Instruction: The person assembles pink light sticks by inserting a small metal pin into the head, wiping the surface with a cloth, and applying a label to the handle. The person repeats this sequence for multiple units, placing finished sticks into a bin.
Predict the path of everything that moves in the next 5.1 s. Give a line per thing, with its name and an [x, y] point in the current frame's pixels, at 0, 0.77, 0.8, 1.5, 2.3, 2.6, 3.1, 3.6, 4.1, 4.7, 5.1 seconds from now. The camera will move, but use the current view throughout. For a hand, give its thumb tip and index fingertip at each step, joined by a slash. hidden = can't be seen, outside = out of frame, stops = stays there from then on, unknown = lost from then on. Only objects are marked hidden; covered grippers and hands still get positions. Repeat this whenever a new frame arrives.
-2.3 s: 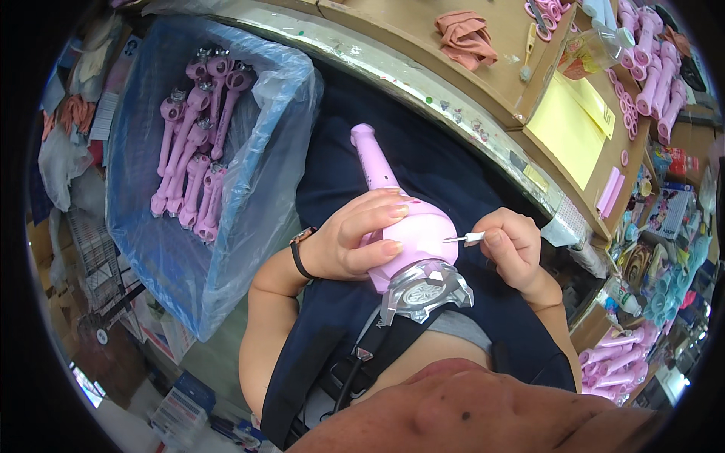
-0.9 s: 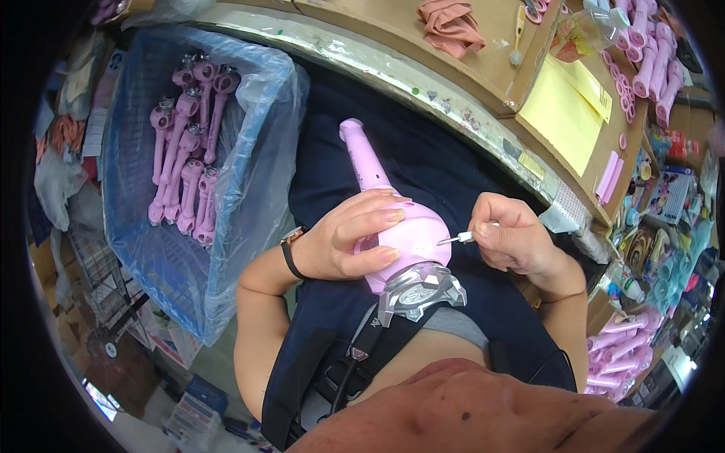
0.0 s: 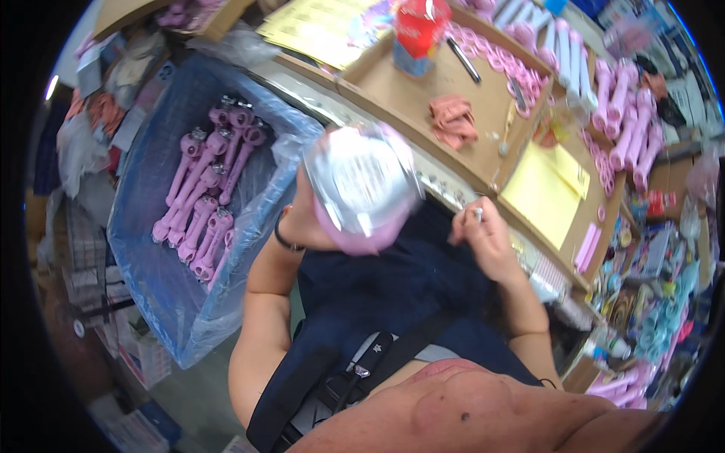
pink light stick with silver crown: [360, 193] [363, 152] [358, 161] [375, 157] [393, 162] [393, 166] [384, 170] [358, 168] [363, 171] [369, 179] [372, 184]
thin metal tool with white grip: [479, 214] [427, 245] [425, 249] [436, 241] hidden hidden [437, 223] [415, 167] [404, 153] [421, 154] [422, 159]
left hand: [368, 248]/[352, 151] [319, 143]/[364, 112] [303, 145]/[355, 107] [341, 116]/[309, 100] [347, 121]/[321, 93] [350, 123]/[322, 94] [313, 129]/[347, 103] [293, 119]/[366, 94] [311, 126]/[369, 115] [344, 135]/[357, 98] [364, 142]/[356, 98]
right hand: [456, 226]/[461, 231] [388, 255]/[416, 241] [389, 257]/[416, 242] [414, 248]/[431, 233] [467, 247]/[427, 243] [465, 245]/[428, 242] [448, 259]/[415, 250] [426, 181]/[430, 170] [419, 165]/[415, 152] [430, 159]/[430, 151] [432, 161]/[427, 165]

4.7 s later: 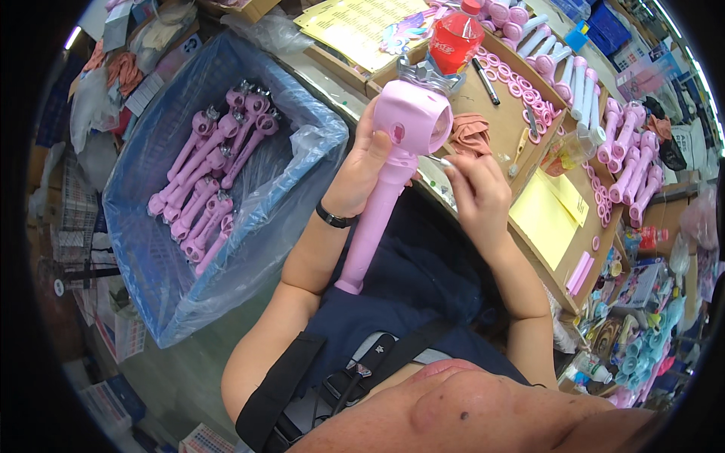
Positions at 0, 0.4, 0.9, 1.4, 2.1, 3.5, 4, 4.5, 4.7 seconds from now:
pink light stick with silver crown: [393, 178] [395, 183] [397, 186] [396, 186] [398, 192] [399, 192] [399, 195] [378, 181] [379, 183]
thin metal tool with white grip: [444, 162] [442, 168] [444, 173] [449, 179] [448, 178] [450, 190] [442, 188] [440, 193] [428, 194]
left hand: [380, 131]/[390, 100] [397, 142]/[389, 100] [392, 144]/[388, 105] [388, 144]/[395, 109] [387, 145]/[388, 111] [384, 147]/[389, 120] [389, 155]/[387, 120] [362, 125]/[410, 131] [365, 128]/[416, 133]
right hand: [451, 168]/[452, 161] [452, 171]/[445, 174] [453, 173]/[447, 180] [452, 185]/[455, 174] [453, 181]/[455, 175] [447, 192]/[449, 188] [452, 186]/[447, 195] [441, 206]/[452, 195] [431, 208]/[442, 195]

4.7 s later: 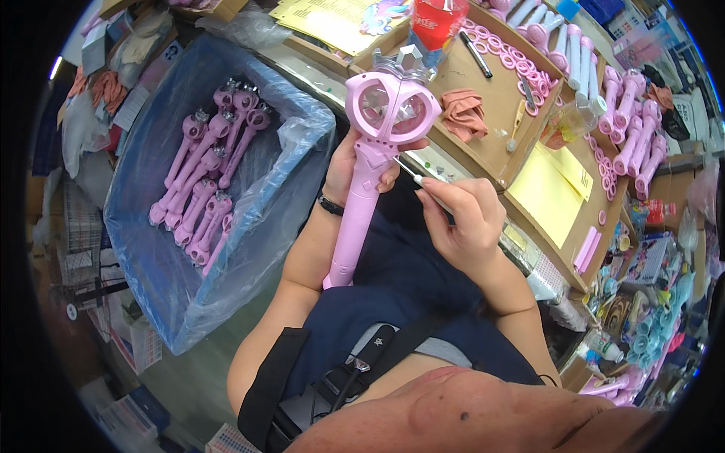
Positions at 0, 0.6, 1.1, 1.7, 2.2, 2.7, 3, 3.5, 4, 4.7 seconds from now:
pink light stick with silver crown: [369, 170] [379, 173] [380, 175] [381, 180] [384, 181] [384, 180] [386, 183] [389, 183] [393, 187] [379, 122]
thin metal tool with white grip: [418, 179] [424, 171] [434, 167] [430, 165] [432, 167] [442, 169] [438, 173] [431, 165] [431, 174] [425, 223]
left hand: [349, 115]/[404, 115] [348, 119]/[399, 138] [350, 123]/[381, 118] [355, 134]/[362, 105] [361, 135]/[366, 104] [362, 135]/[368, 103] [364, 136]/[376, 109] [381, 145]/[368, 109] [385, 150]/[379, 115] [360, 123]/[386, 100]
right hand: [423, 193]/[432, 180] [427, 178]/[433, 168] [432, 172]/[442, 166] [437, 169]/[440, 166] [435, 171]/[442, 168] [437, 170]/[441, 167] [436, 177]/[443, 171] [436, 166]/[434, 170] [436, 180]/[439, 177] [391, 228]/[418, 218]

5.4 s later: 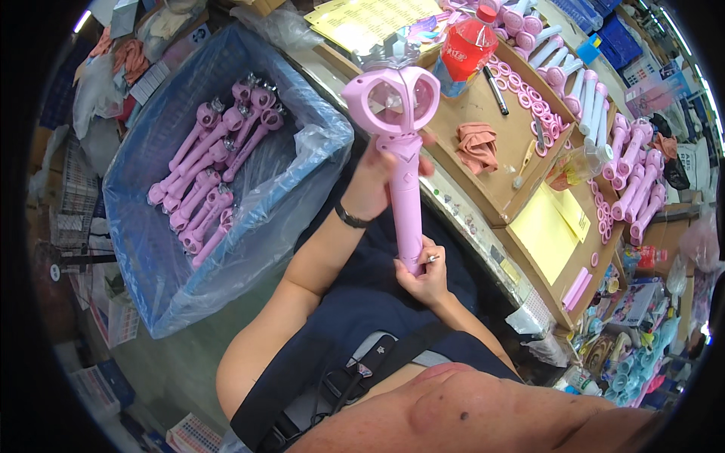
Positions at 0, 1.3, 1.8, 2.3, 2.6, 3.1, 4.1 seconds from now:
pink light stick with silver crown: [402, 159] [385, 173] [389, 173] [388, 178] [385, 180] [349, 178] [329, 180]
thin metal tool with white grip: [432, 258] [424, 170] [421, 163] [425, 166] [426, 171] [528, 218] [517, 258]
left hand: [390, 155]/[414, 126] [347, 120]/[412, 120] [379, 141]/[398, 128] [403, 157]/[384, 134] [412, 166]/[383, 136] [320, 162]/[358, 140] [277, 164]/[325, 125]
right hand: [392, 263]/[422, 255] [434, 185]/[442, 173] [436, 176]/[441, 167] [436, 178]/[443, 173] [437, 178]/[438, 175] [525, 228]/[526, 225] [594, 237]/[596, 232]

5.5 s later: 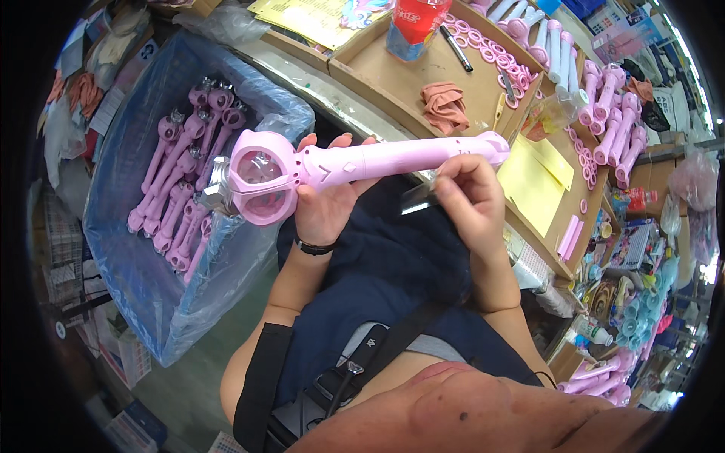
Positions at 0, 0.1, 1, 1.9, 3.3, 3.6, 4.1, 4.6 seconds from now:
pink light stick with silver crown: [346, 165] [347, 163] [348, 169] hidden [372, 57] [369, 98] [376, 121] [397, 133]
clear label with black print: [417, 198] [402, 204] [430, 163] [428, 163] hidden [394, 166] [397, 190] [415, 206]
left hand: [293, 195]/[313, 133] [298, 194]/[317, 131] [283, 211]/[310, 135] unknown
right hand: [439, 182]/[441, 171] [421, 194]/[427, 183] [451, 152]/[454, 147] [447, 152]/[451, 149] [383, 182]/[407, 152] [382, 242]/[372, 213] [394, 225]/[408, 197] [400, 247]/[409, 215]

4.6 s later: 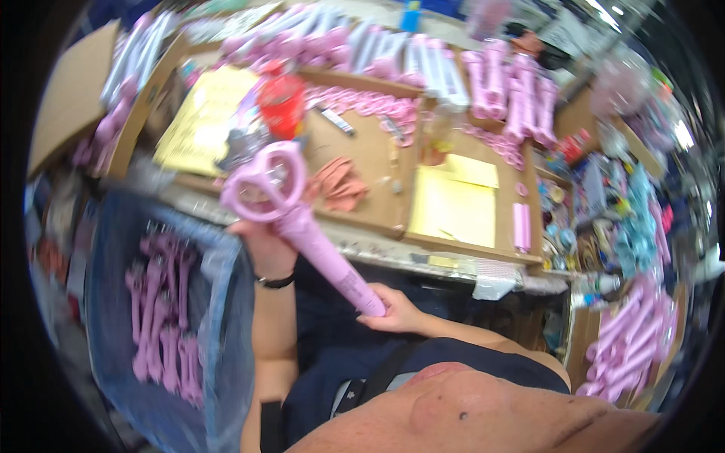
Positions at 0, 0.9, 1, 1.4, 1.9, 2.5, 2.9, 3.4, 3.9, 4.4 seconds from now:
pink light stick with silver crown: [304, 232] [467, 60] [466, 65] stops
pink light stick with silver crown: [187, 365] [187, 365] [187, 365] [187, 365] [187, 365] [183, 365] [125, 380] [349, 170] [339, 156] [331, 170]
clear tea bottle with white cap: [437, 134] [437, 134] [437, 134] [437, 134] [437, 134] [437, 134] [444, 132] [472, 119] stops
blank yellow backing sheet: [455, 202] [455, 202] [455, 202] [455, 202] [455, 202] [455, 202] [455, 202] [455, 202] [464, 188] [498, 216]
left hand: [228, 224]/[260, 172] [226, 286]/[229, 280] [226, 289]/[230, 283] [167, 343]/[169, 337] [203, 355]/[199, 355] [188, 370]/[186, 370] [166, 391]/[148, 393] [310, 275]/[292, 230] [321, 202]/[320, 186] [199, 142]/[178, 128]
right hand: [360, 321]/[355, 290] [461, 76]/[467, 80] [460, 79]/[466, 83] [468, 63]/[471, 67] [567, 178]/[573, 178] [497, 182]/[505, 173] [435, 147]/[457, 112] [459, 158]/[467, 143] [496, 160]/[501, 144] [534, 236]/[537, 224]

